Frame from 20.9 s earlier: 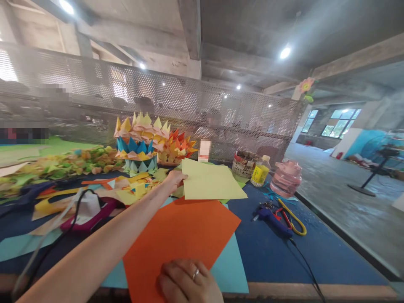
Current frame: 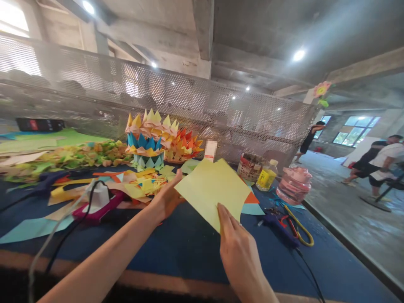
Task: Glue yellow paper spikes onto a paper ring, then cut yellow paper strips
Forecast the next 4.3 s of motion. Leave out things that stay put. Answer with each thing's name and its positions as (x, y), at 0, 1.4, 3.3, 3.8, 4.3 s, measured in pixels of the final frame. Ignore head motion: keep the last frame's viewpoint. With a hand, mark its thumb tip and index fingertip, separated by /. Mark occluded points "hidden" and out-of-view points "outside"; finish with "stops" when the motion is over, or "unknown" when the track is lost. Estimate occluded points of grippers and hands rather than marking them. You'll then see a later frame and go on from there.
stack of yellow paper sheets: (213, 191) (193, 207) (197, 238) (197, 247) (188, 242)
left hand: (183, 172)/(196, 183) (153, 203)/(160, 190) (161, 242)/(168, 212) (151, 253)/(160, 244) (150, 252)/(157, 246)
right hand: (231, 230)/(217, 204) (238, 216)/(232, 207) unknown

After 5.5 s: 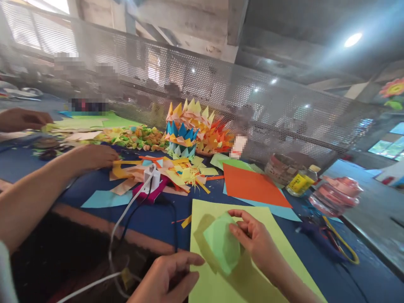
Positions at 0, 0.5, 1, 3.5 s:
small light green paper square: (223, 242) (221, 268) (210, 292) hidden
left hand: (201, 271)/(205, 264) (197, 270)/(192, 262) (190, 278)/(193, 287) unknown
right hand: (229, 223)/(226, 216) (229, 255)/(235, 235) (219, 275)/(229, 242) (318, 241)/(316, 233)

